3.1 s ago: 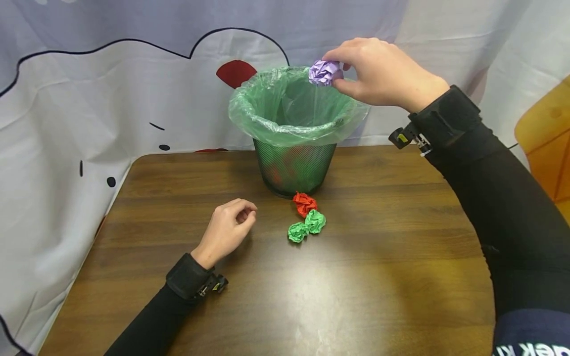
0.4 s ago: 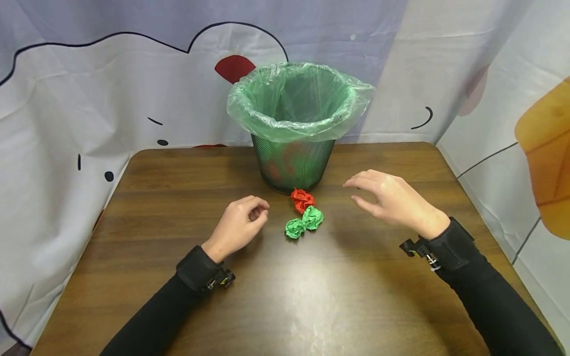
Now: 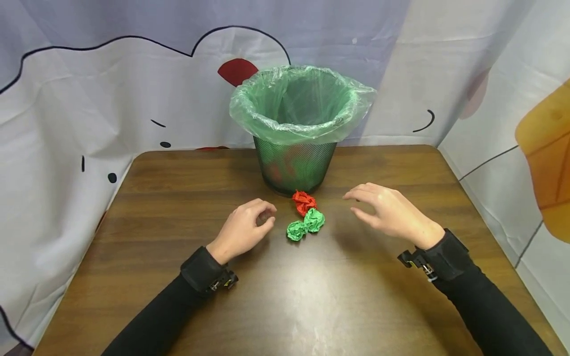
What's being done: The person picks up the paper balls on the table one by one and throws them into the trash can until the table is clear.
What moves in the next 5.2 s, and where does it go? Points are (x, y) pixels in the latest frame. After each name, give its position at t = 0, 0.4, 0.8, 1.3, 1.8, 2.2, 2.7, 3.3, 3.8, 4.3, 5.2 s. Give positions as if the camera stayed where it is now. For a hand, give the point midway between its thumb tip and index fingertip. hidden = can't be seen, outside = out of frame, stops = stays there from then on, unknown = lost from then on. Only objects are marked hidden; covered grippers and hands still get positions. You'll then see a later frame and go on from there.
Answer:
green crumpled paper ball: (297, 230) (297, 230) (297, 231) (298, 234) (295, 231) (284, 216) (277, 192) (270, 138) (271, 98) (269, 74) (278, 74)
left hand: (273, 216) (286, 221) (297, 230) (296, 233) (290, 229) (277, 212) (267, 188) (258, 135) (258, 96) (259, 70) (274, 72)
right hand: (344, 205) (344, 209) (344, 211) (346, 209) (347, 209) (346, 211) (343, 214) stops

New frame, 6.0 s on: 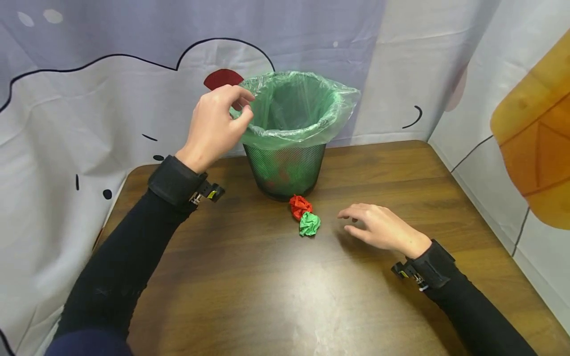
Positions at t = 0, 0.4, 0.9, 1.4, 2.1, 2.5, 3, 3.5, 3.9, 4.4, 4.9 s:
green crumpled paper ball: (309, 224) (309, 224) (309, 224) (309, 224) (309, 224) (309, 224) (308, 225) (309, 227) (311, 228) (317, 224) (328, 206)
left hand: (246, 106) (239, 126) (238, 156) (239, 177) (247, 196) (247, 202) (248, 208) (247, 212) stops
right hand: (338, 222) (337, 222) (336, 223) (334, 222) (324, 225) (317, 225) (307, 229) (306, 228) (307, 229) (313, 224) (324, 210)

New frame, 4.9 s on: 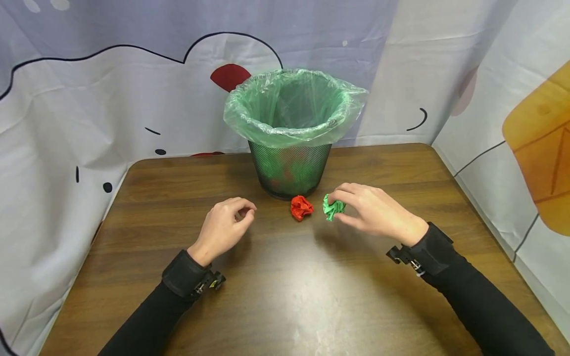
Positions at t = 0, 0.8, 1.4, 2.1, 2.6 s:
green crumpled paper ball: (333, 207) (338, 177) (342, 139) (337, 103) (332, 85)
right hand: (328, 210) (335, 181) (340, 145) (335, 110) (329, 92)

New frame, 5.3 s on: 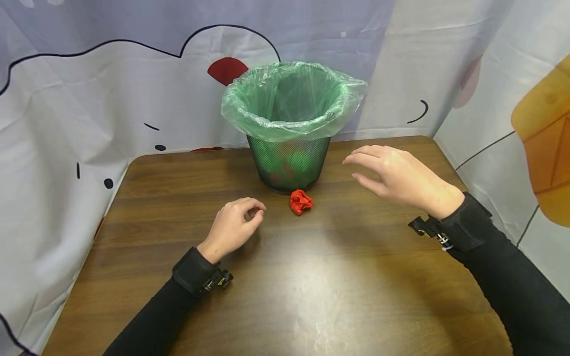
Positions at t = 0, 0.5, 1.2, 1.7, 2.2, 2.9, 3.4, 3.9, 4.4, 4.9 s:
red crumpled paper ball: (301, 203) (301, 203) (301, 203) (301, 203) (302, 202) (300, 207) (301, 206) (301, 197) (300, 181) (293, 154)
left hand: (261, 211) (262, 210) (277, 200) (290, 197) (300, 201) (297, 207) (298, 206) (295, 195) (294, 178) (288, 151)
right hand: (346, 171) (342, 188) (342, 200) (343, 206) (345, 209) (347, 211) stops

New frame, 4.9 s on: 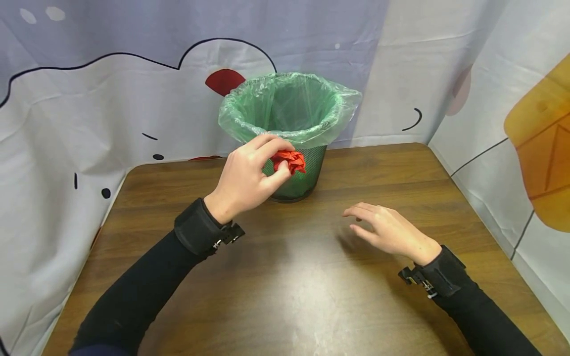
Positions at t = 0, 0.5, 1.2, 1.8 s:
red crumpled paper ball: (289, 162) (282, 128) (277, 95) (274, 90)
left hand: (284, 159) (275, 123) (270, 94) (269, 88)

